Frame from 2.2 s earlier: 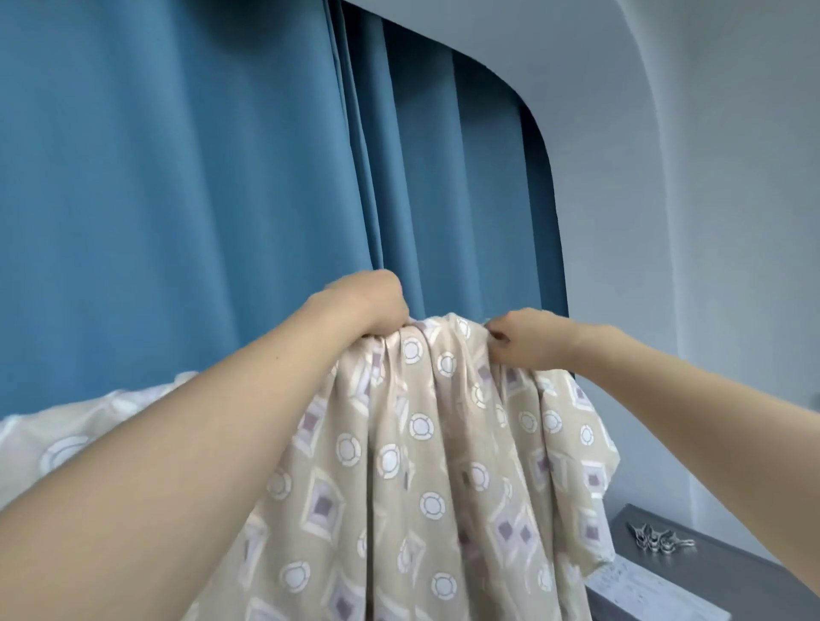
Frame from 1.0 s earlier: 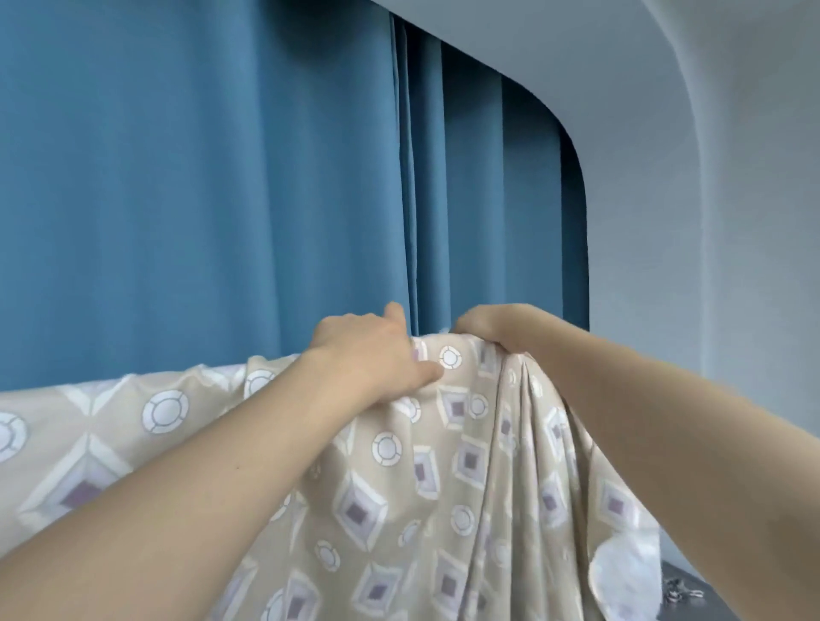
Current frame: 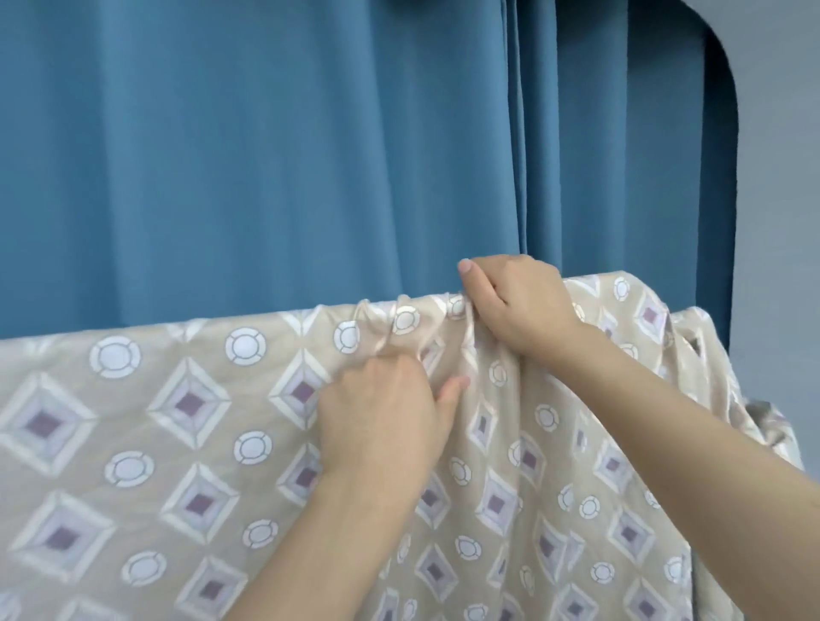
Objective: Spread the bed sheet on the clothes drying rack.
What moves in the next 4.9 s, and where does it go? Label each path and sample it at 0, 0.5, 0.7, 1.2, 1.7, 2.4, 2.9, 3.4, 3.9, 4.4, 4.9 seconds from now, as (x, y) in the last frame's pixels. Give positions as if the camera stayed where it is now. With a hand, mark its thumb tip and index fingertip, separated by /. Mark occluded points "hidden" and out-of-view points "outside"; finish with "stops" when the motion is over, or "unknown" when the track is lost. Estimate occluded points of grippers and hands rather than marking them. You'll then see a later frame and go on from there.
beige patterned bed sheet: (410, 461) (359, 428) (329, 463) (216, 504) outside outside outside outside outside hidden outside
left hand: (463, 364)/(403, 371) (290, 135)/(290, 181) (296, 339)/(283, 354) (167, 360)/(121, 339) outside outside outside unknown
right hand: (466, 259)/(494, 299) (460, 232)/(490, 291) (453, 256)/(466, 277) (382, 275)/(406, 318) (113, 288)/(126, 358) outside outside outside outside outside outside

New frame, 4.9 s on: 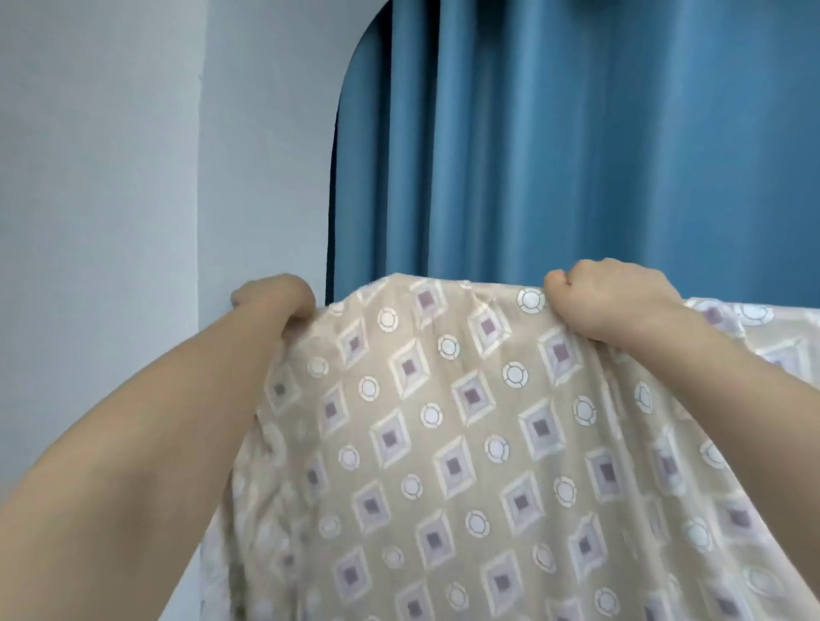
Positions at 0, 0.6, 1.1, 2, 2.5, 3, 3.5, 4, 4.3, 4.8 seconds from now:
beige patterned bed sheet: (500, 455) (593, 466) (621, 463) (613, 454) (536, 454) (458, 453) (494, 451) (504, 452) (530, 461) (669, 476)
left hand: (310, 312)/(293, 318) (581, 294)/(545, 284) (605, 310)/(570, 290) (545, 335)/(528, 343) (447, 257)/(418, 297) (273, 363)/(263, 386) (271, 386)/(266, 390) (318, 334)/(305, 339) (438, 262)/(417, 305) (511, 265)/(491, 309)
right hand: (566, 266)/(579, 302) (622, 262)/(650, 287) (710, 360)/(774, 384) (702, 337)/(724, 353) (492, 253)/(522, 296) (371, 268)/(405, 300) (419, 292)/(440, 297) (440, 276)/(468, 298) (489, 293)/(538, 316) (735, 301)/(756, 340)

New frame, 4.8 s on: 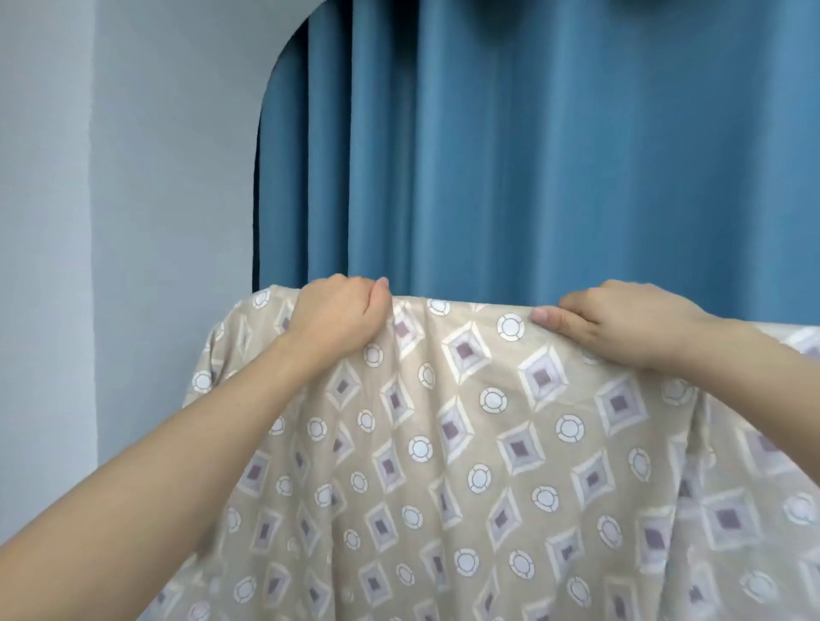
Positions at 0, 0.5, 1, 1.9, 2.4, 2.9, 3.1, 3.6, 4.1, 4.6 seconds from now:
beige patterned bed sheet: (493, 461) (573, 480) (665, 482) outside (803, 451) outside outside (808, 477) outside outside
left hand: (378, 277)/(360, 317) (536, 289)/(502, 315) (674, 293)/(635, 312) (791, 256)/(786, 274) (675, 293)/(666, 302) (769, 338)/(756, 355) outside/(790, 306) (705, 334)/(723, 340) (728, 279)/(710, 290) outside
right hand: (535, 309)/(573, 341) (702, 349)/(705, 339) outside outside outside outside outside outside outside outside

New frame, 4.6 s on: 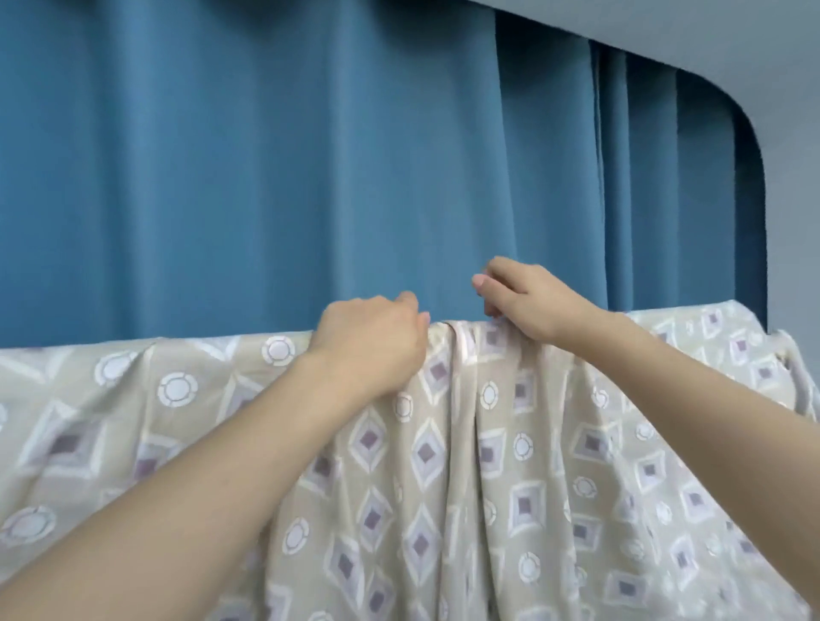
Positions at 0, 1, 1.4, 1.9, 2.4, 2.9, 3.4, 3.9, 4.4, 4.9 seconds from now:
beige patterned bed sheet: (436, 474) (486, 422) (587, 421) (626, 412) (625, 421) (673, 417) (700, 408) (666, 416) (690, 414) (676, 409)
left hand: (425, 308)/(402, 323) (538, 323)/(497, 301) (581, 299)/(531, 322) (628, 287)/(596, 318) (725, 310)/(679, 309) (766, 318)/(725, 296) (736, 295)/(732, 309) (684, 292)/(688, 304) (746, 301)/(718, 292) (680, 306)/(687, 312)
right hand: (474, 274)/(485, 300) (533, 283)/(541, 291) (593, 287)/(598, 308) (668, 279)/(692, 290) (655, 327)/(659, 329) (763, 304)/(734, 319) (792, 349)/(810, 366) (779, 366)/(772, 375) (745, 349)/(743, 315) (764, 323)/(787, 343)

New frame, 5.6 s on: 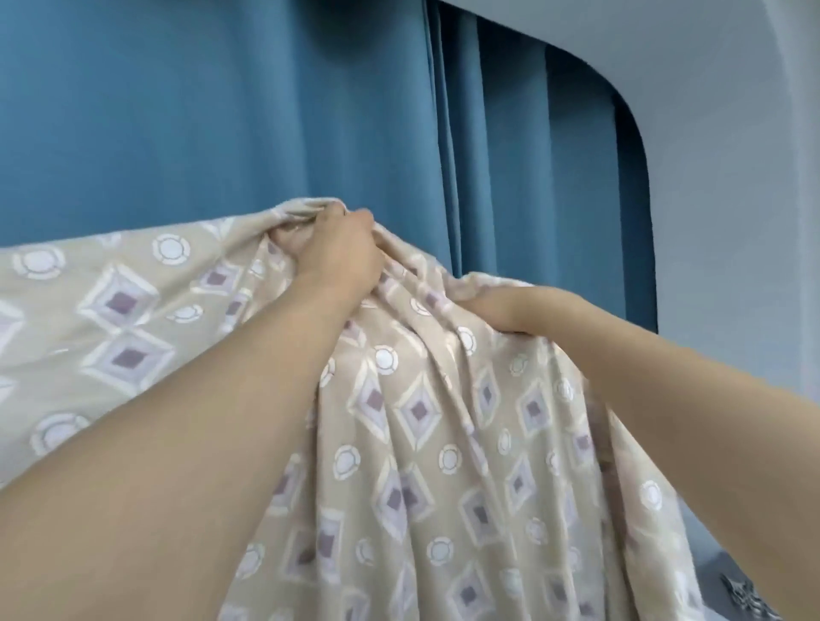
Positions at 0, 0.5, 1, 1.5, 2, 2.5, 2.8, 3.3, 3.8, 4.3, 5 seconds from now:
beige patterned bed sheet: (378, 429) (339, 520) (198, 558) (52, 613) outside outside hidden hidden hidden hidden hidden
left hand: (364, 237)/(368, 236) (370, 385)/(315, 370) (271, 346)/(269, 350) outside outside outside unknown
right hand: (430, 291)/(445, 302) (474, 324)/(473, 346) (377, 304)/(407, 360) (364, 315)/(376, 361) (63, 361)/(104, 422) outside outside unknown

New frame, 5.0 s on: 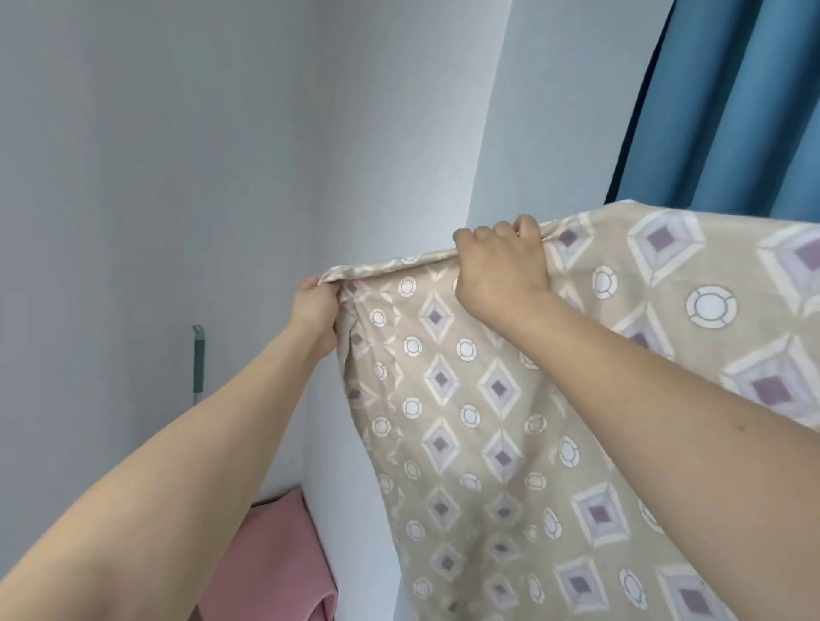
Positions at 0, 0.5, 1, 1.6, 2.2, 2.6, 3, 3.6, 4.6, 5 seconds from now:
beige patterned bed sheet: (583, 410) (570, 426) (587, 471) (560, 556) (525, 561) (542, 573) (549, 583) outside (717, 478) (739, 458)
left hand: (345, 284)/(351, 280) (372, 338)/(378, 344) (401, 467)/(400, 472) (420, 562)/(421, 566) outside outside outside outside (496, 358)/(471, 361) (553, 364)/(514, 331)
right hand: (476, 258)/(465, 246) (463, 303)/(461, 289) (442, 394)/(418, 352) (439, 508)/(435, 494) (424, 482)/(420, 478) (437, 496)/(430, 512) (449, 521)/(448, 527) (454, 564)/(458, 555) (613, 371)/(609, 326) (604, 328)/(632, 346)

